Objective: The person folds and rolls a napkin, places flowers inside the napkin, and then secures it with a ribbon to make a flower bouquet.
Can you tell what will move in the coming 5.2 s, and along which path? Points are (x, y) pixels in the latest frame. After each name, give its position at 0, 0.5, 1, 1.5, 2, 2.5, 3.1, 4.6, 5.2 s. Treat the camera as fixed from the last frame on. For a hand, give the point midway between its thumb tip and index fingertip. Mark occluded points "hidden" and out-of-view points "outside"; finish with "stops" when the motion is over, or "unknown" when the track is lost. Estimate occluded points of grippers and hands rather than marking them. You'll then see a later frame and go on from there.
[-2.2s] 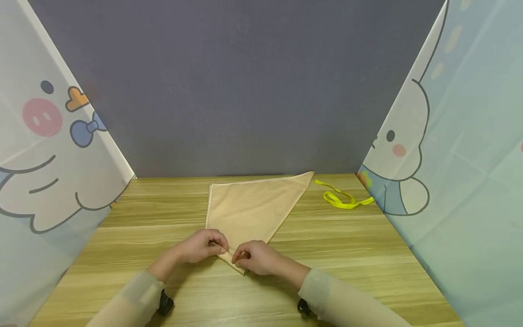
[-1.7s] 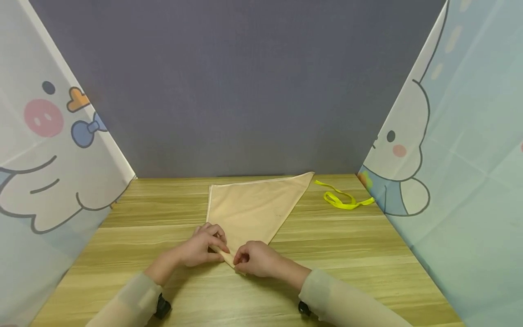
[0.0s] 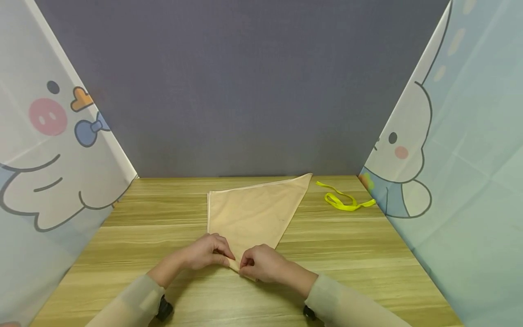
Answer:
left hand: (229, 269) (230, 263) (231, 263) (230, 268) (230, 268) (230, 266) (232, 261) stops
right hand: (238, 281) (241, 276) (240, 273) (241, 273) (240, 277) (240, 278) (243, 272) (241, 276) (244, 272)

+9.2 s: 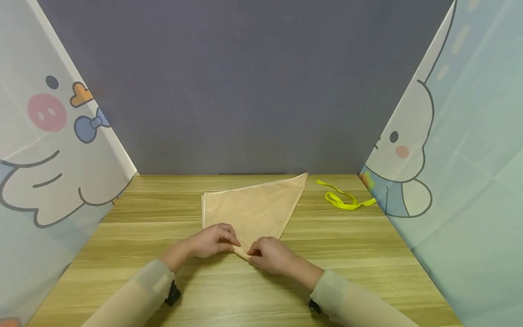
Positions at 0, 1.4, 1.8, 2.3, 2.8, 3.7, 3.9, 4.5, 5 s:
left hand: (235, 254) (233, 255) (237, 264) (239, 262) (239, 259) (238, 260) (239, 265) (244, 268) (246, 268)
right hand: (246, 265) (247, 266) (251, 274) (255, 271) (257, 266) (260, 266) (260, 267) (262, 276) (266, 275)

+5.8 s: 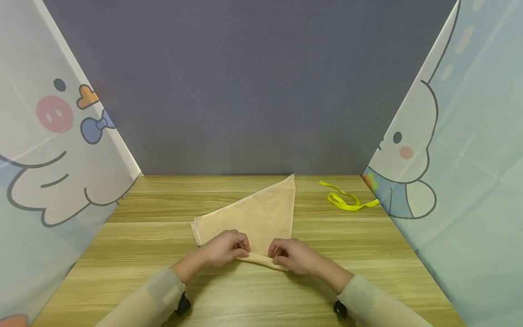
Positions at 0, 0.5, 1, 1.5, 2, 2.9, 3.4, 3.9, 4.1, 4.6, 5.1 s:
left hand: (247, 260) (247, 264) (248, 269) (250, 273) (251, 270) (251, 266) (251, 269) (253, 269) (254, 267) (254, 259) (254, 263)

